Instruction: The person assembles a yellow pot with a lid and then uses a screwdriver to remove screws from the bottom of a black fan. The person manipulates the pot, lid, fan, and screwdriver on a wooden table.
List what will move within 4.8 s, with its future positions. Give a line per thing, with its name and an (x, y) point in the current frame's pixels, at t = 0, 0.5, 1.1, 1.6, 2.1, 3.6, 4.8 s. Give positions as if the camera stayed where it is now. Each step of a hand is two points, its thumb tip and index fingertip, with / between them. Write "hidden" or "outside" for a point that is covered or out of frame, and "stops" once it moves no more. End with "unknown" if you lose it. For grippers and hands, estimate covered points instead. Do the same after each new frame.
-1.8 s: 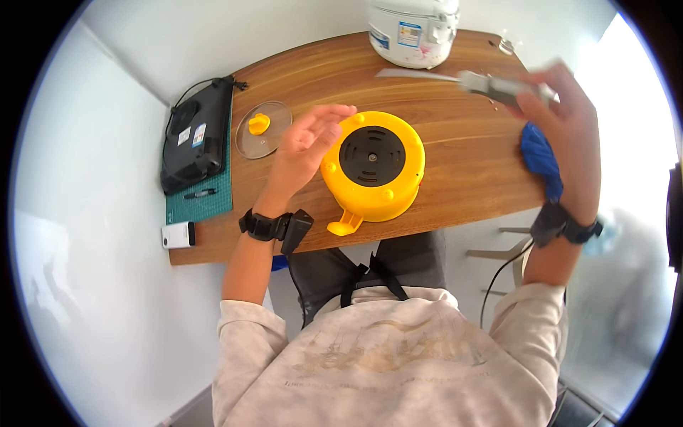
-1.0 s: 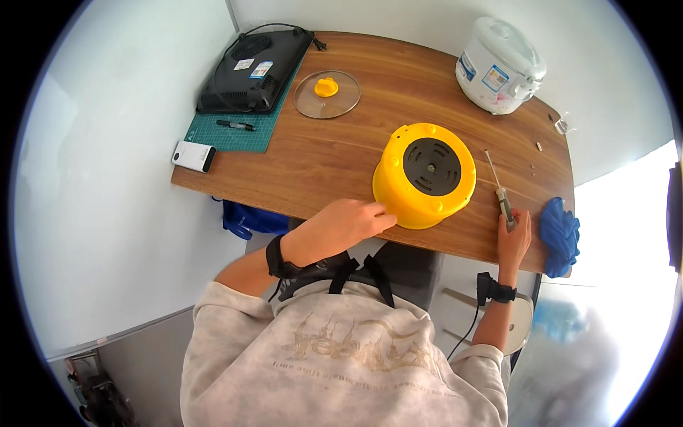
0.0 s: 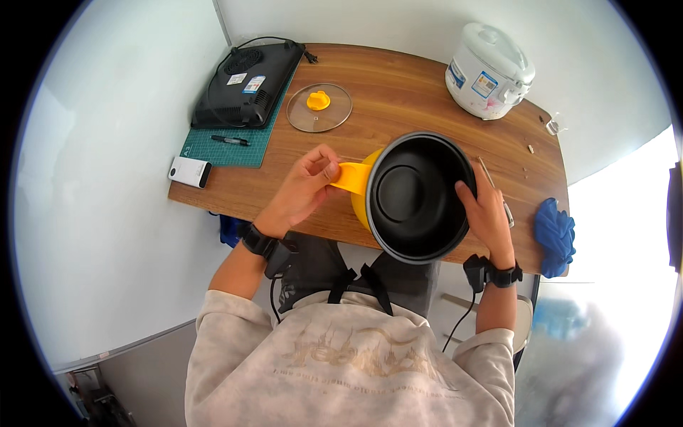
yellow electric pot: (414, 196) (395, 163) (392, 161) (392, 161) (392, 161) (392, 161) (407, 72)
glass lid with yellow knob: (319, 108) (319, 108) (319, 108) (316, 106) (357, 89) (394, 155) (411, 55)
left hand: (334, 159)/(338, 165) (328, 156)/(331, 156) (313, 94)/(313, 84) (315, 101)/(317, 93) (353, 72)/(347, 65) (314, 140)/(322, 138) (390, 89)/(373, 77)
right hand: (459, 181)/(463, 167) (435, 143)/(437, 138) (454, 151)/(451, 153) (502, 202)/(510, 192) (496, 214)/(503, 201) (433, 228)/(461, 184) (430, 89)/(433, 74)

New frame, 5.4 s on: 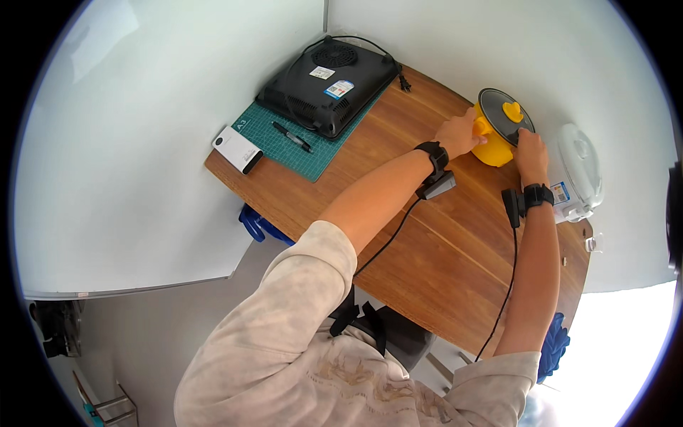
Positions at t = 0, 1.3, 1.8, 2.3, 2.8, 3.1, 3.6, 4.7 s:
black induction cooker with fan vent: (329, 85) (330, 87) (343, 88) (350, 91) (365, 127) (382, 184) (410, 241) (437, 239)
left hand: (484, 140)/(468, 122) (286, 83)/(265, 92) (306, 86)/(285, 102) (306, 85)/(300, 104) (305, 114)/(292, 103) (312, 176)/(300, 150) (347, 251)/(337, 212) (361, 234)/(358, 207)
right hand: (520, 142)/(521, 142) (346, 114)/(351, 113) (372, 108)/(372, 114) (374, 110)/(390, 113) (398, 152)/(411, 146) (413, 239)/(424, 218) (421, 324)/(450, 294) (521, 298)/(524, 287)

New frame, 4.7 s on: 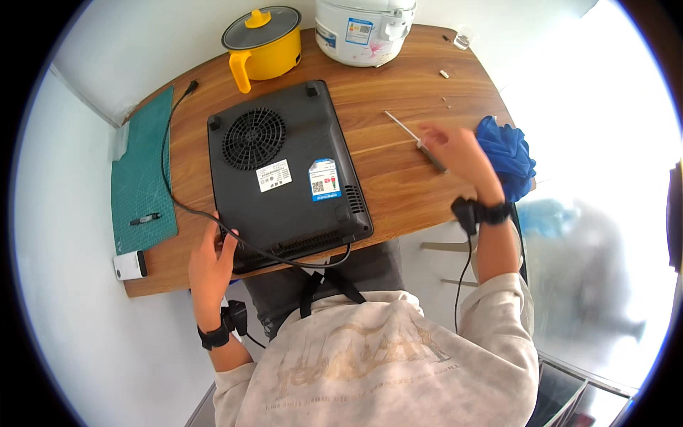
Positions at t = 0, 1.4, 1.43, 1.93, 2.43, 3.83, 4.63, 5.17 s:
gray-handled screwdriver: (419, 143) (419, 143) (419, 143) (419, 143) (419, 143) (419, 143) (447, 176) (424, 230)
left hand: (233, 233)/(218, 215) (280, 233)/(281, 229) (281, 233)/(282, 230) (285, 236)/(284, 230) (283, 236)/(285, 230) (345, 240)/(356, 207) (350, 216)/(353, 189) (352, 218)/(366, 196)
right hand: (427, 141)/(422, 130) (375, 232)/(377, 227) (375, 233)/(377, 228) (373, 232)/(373, 228) (375, 232)/(375, 226) (442, 172)/(450, 156) (469, 194)/(469, 182) (451, 239)/(454, 228)

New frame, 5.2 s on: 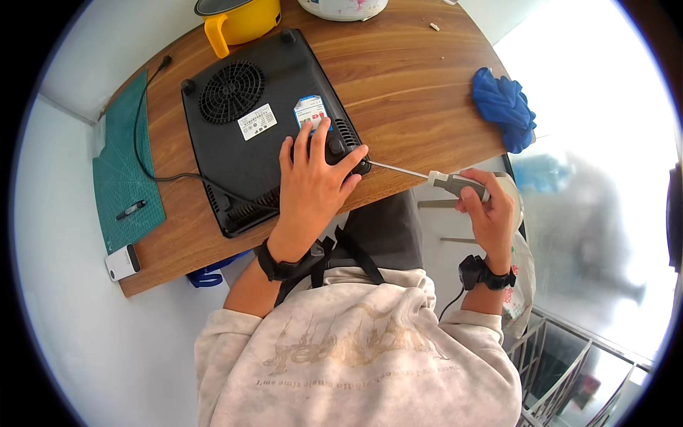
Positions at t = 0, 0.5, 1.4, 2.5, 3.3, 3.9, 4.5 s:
gray-handled screwdriver: (433, 178) (427, 171) (386, 155) (437, 143) (428, 156) (421, 149) (414, 148)
left hand: (351, 175)/(365, 148) (349, 176)/(361, 152) (350, 176)/(353, 155) (440, 385)/(451, 397) outside (334, 179)/(341, 138) (327, 178)/(340, 141)
right hand: (461, 189)/(462, 177) (452, 177)/(458, 163) (388, 169)/(396, 140) (455, 138)/(464, 118) (450, 152)/(458, 135) (436, 143)/(446, 130) (426, 150)/(429, 129)

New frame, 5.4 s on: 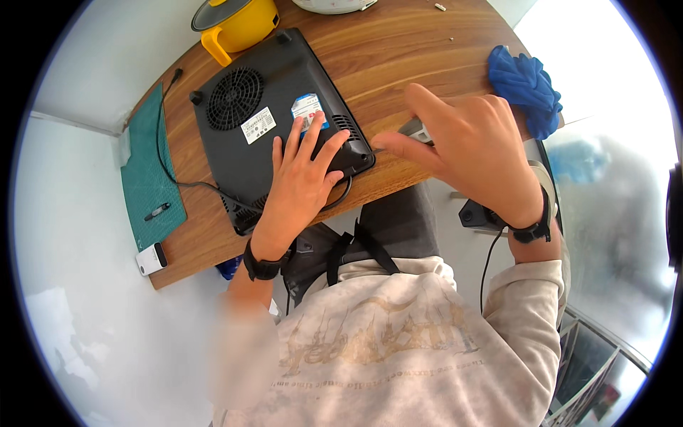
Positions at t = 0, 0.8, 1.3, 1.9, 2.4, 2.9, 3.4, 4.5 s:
gray-handled screwdriver: (409, 132) (408, 130) (415, 132) (414, 131) (409, 128) (381, 130) (370, 127) (335, 148)
right hand: (381, 144)/(423, 113) (423, 129)/(417, 97) (433, 132)/(434, 105) (431, 126)/(436, 104) (424, 124)/(420, 100) (385, 132)/(368, 111) (380, 125)/(351, 106) (331, 172)/(341, 143)

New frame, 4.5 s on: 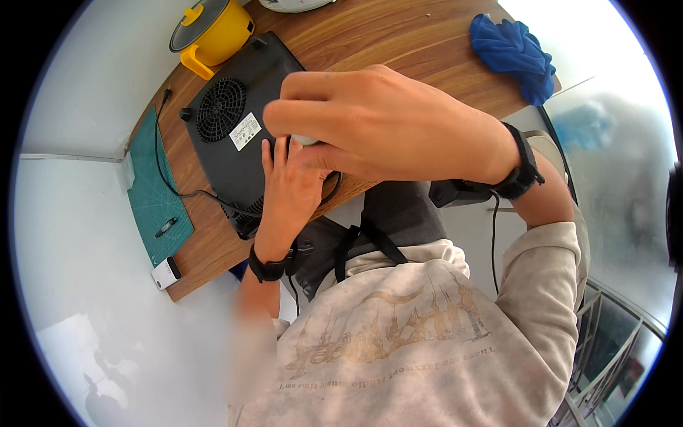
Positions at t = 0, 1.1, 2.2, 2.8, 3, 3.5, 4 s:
gray-handled screwdriver: (306, 138) (305, 95) (397, 115) (413, 182) (440, 145) (413, 110) (402, 105)
left hand: (320, 173)/(318, 153) (323, 166)/(331, 134) unknown
right hand: (305, 162)/(312, 132) (299, 98)/(338, 86) (415, 113)/(396, 99) (424, 200)/(427, 176) (458, 156)/(449, 135) (436, 112)/(414, 98) (429, 104)/(405, 90)

